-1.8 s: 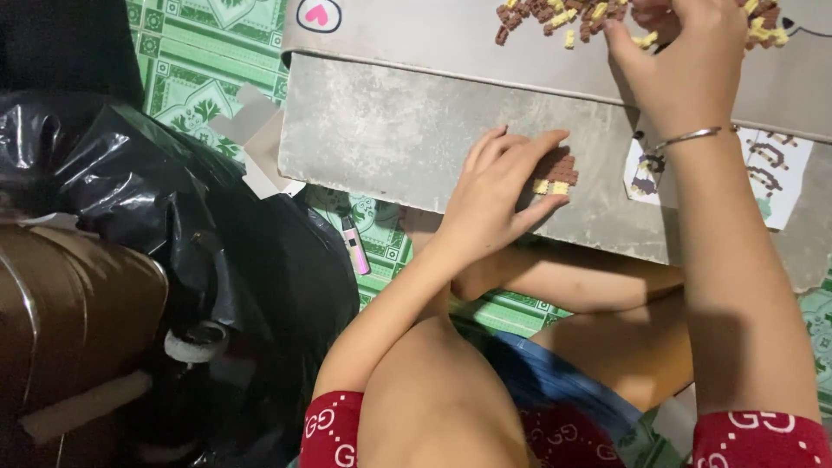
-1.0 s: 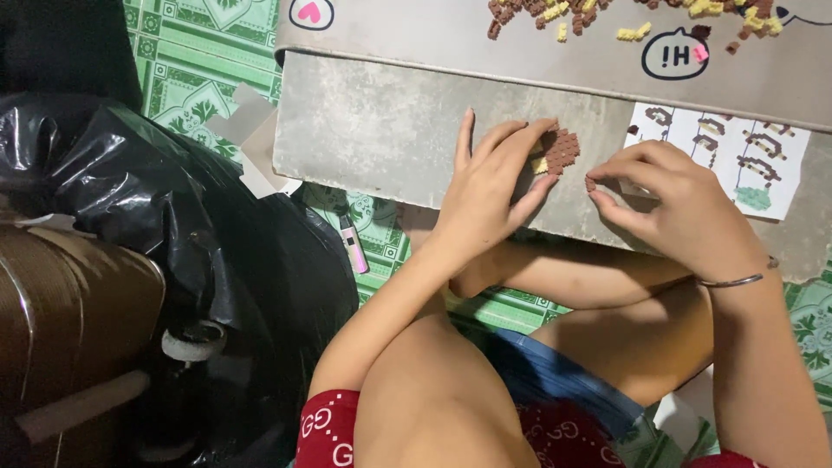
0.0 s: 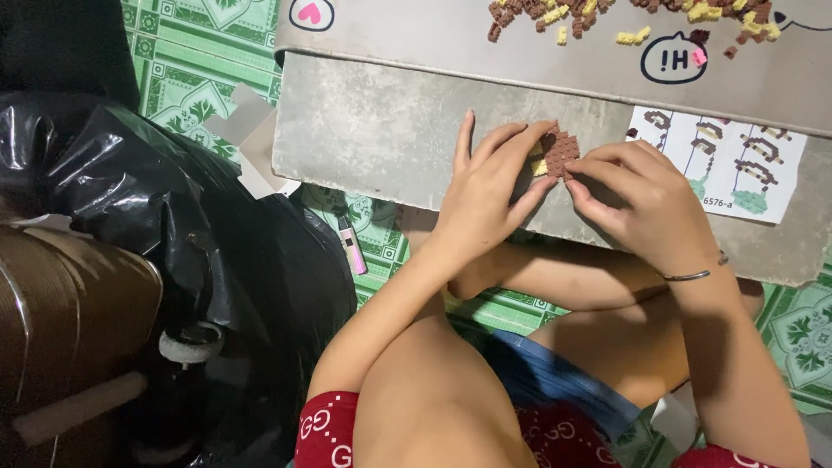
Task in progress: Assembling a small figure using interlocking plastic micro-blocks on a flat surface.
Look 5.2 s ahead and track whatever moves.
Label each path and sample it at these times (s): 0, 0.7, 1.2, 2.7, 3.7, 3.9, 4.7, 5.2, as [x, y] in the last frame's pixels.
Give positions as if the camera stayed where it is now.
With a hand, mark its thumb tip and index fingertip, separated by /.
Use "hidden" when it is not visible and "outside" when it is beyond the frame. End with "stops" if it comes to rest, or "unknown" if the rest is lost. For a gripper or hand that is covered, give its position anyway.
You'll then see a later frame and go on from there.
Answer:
brown block figure with yellow feet: [556, 152] [557, 152] [548, 154] hidden [468, 106] stops
left hand: [553, 175]/[551, 126] [553, 176]/[550, 128] [562, 178]/[541, 117] [494, 163]/[519, 101] [537, 168]/[536, 143] [572, 189]/[558, 157] [554, 192]/[558, 172] [554, 191]/[555, 175]
right hand: [571, 184]/[570, 166] [569, 186]/[568, 175] [571, 215]/[570, 183] [689, 84]/[704, 59] [575, 187]/[569, 164] [590, 183]/[588, 178] [573, 201]/[574, 174] [568, 190]/[568, 175]

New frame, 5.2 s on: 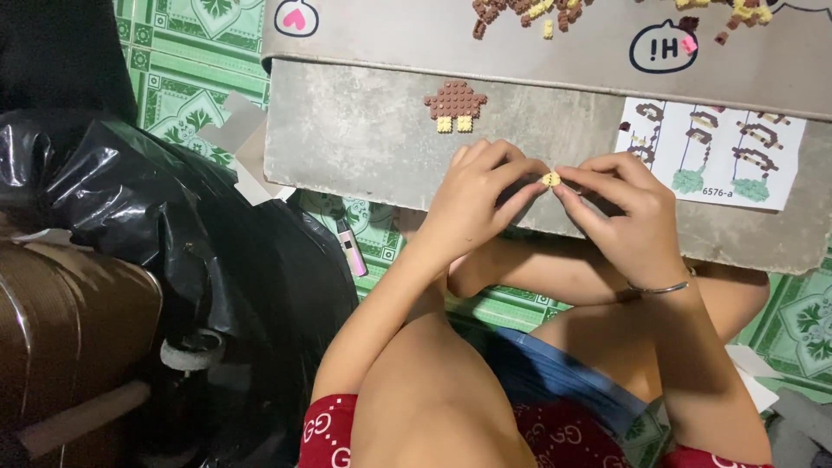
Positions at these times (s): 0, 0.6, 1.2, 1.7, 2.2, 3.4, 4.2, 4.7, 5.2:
yellow block piece: [549, 179] [548, 180] [551, 180] [546, 183] [550, 180] [545, 165] [541, 163] [538, 155] [525, 142]
small yellow brick: [547, 29] [547, 29] [547, 29] [554, 46] [560, 180] hidden hidden hidden hidden
left hand: [544, 187]/[546, 170] [542, 187]/[546, 172] [545, 189]/[545, 178] [542, 189]/[541, 175] [543, 188]/[543, 173] [536, 178]/[534, 165] [532, 174]/[530, 160] [527, 166]/[525, 154] [529, 170]/[527, 132]
right hand: [559, 185]/[559, 170] [558, 186]/[558, 171] [567, 171]/[559, 155] [563, 50]/[564, 39] [566, 192]/[566, 174] [661, 83]/[663, 65] [655, 10]/[677, 10] [668, 17]/[701, 35] [624, 115]/[611, 107]

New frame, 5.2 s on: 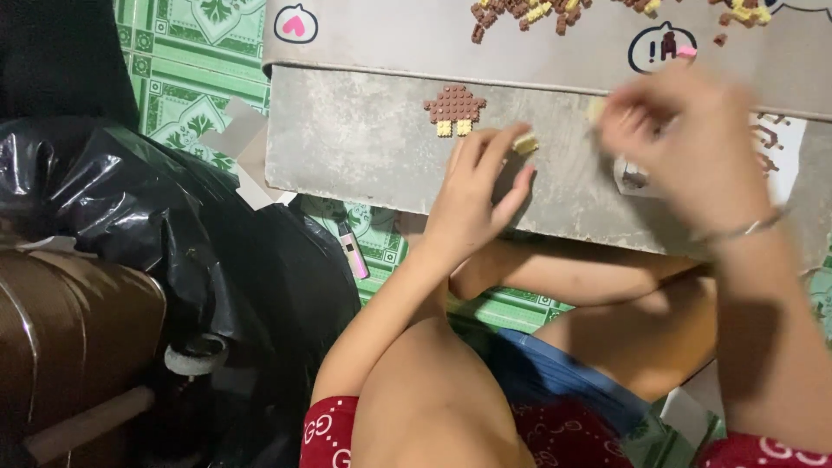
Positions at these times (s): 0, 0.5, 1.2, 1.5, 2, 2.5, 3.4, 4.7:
small yellow brick: hidden [578, 159] [577, 155] [577, 155] [577, 155] [577, 155] [577, 156] [657, 176]
left hand: [530, 171]/[528, 133] [556, 184]/[554, 165] [544, 186]/[552, 167] [545, 187]/[553, 171] [544, 187]/[556, 171] [545, 188]/[554, 173] stops
right hand: [624, 115]/[611, 108] [591, 168]/[583, 159] [584, 197]/[587, 175] [572, 193]/[575, 177] [558, 190]/[560, 174] [555, 188]/[555, 177] [584, 164]/[571, 143] [658, 175]/[658, 167]

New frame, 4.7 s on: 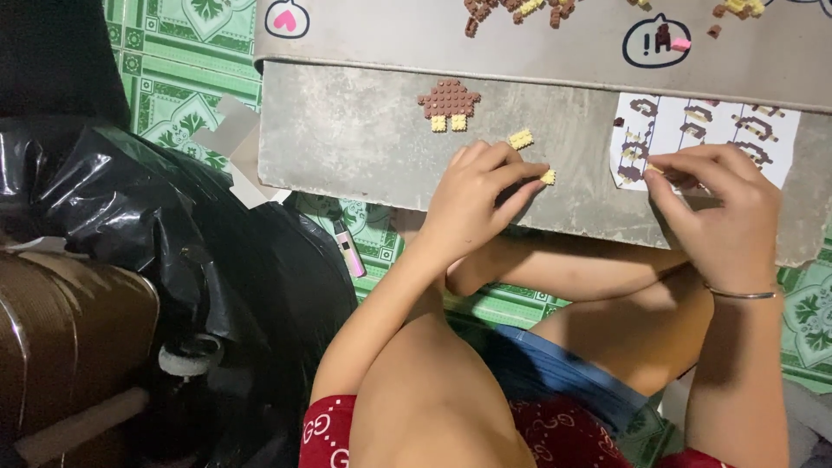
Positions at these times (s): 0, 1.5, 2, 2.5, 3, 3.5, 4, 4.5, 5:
yellow block piece: [520, 139] [520, 139] [520, 139] [520, 139] [520, 139] [525, 149] [529, 158] stops
small yellow brick: [653, 170] [557, 175] hidden hidden hidden hidden hidden hidden hidden
left hand: [540, 183]/[545, 171] [539, 184]/[546, 169] [539, 186]/[545, 171] [546, 197]/[539, 175] [511, 159]/[517, 114] [521, 174]/[546, 140] [529, 170]/[529, 147] stops
right hand: [654, 169]/[653, 161] [562, 181]/[557, 165] [557, 187]/[550, 167] [629, 14]/[636, 13] [521, 22]/[519, 15] [520, 19]/[523, 17] [548, 151]/[549, 144] [541, 152]/[543, 146] [542, 156]/[542, 149]

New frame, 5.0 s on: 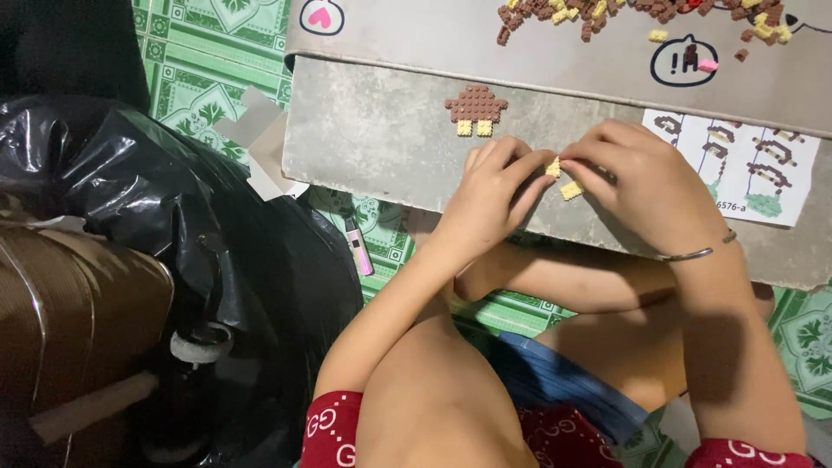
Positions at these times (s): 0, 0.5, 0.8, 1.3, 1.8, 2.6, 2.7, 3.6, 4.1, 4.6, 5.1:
yellow block piece: [571, 190] [571, 190] [571, 190] [571, 190] [571, 190] [581, 171] [579, 171] [576, 172] [568, 173] [569, 175] [564, 182]
left hand: [551, 179]/[554, 156] [552, 179]/[555, 156] [552, 179]/[554, 156] [551, 179]/[555, 157] [551, 179]/[557, 156] [553, 182]/[562, 161] [553, 182]/[562, 161] [552, 182]/[561, 161] [553, 184]/[554, 163] [559, 195]/[560, 162] [563, 193]/[561, 170]
right hand: [567, 166]/[566, 159] [569, 166]/[564, 158] [572, 163]/[568, 155] [569, 164]/[569, 155] [555, 206]/[582, 180] [580, 183]/[582, 162] [579, 183]/[580, 163] [574, 183]/[575, 165] [572, 188]/[572, 164] [565, 202]/[576, 167] [753, 110]/[780, 71]

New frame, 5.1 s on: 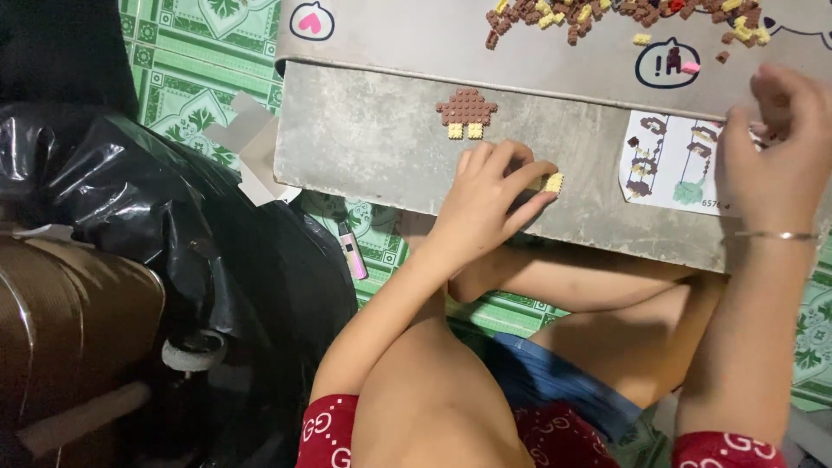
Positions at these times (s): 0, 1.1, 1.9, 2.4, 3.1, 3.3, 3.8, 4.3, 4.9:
yellow block piece: [537, 183] [542, 180] [541, 180] [539, 180] [538, 180] [538, 180] hidden hidden [557, 170]
small brown brick: hidden hidden hidden [576, 173] [568, 175] [567, 175] hidden hidden [562, 198]
left hand: [553, 193]/[551, 170] [557, 192]/[558, 169] [556, 190]/[557, 170] [557, 191]/[557, 165] [554, 192]/[553, 170] [554, 192]/[554, 171] [552, 194]/[553, 175] [554, 195]/[552, 175] [547, 208]/[573, 157]
right hand: [733, 111]/[758, 72] [722, 48]/[736, 38] [732, 46]/[740, 40] [581, 175]/[579, 171] [571, 178]/[573, 172] [573, 178]/[570, 174] [570, 187]/[567, 186] [567, 191]/[563, 188] [687, 87]/[693, 55]

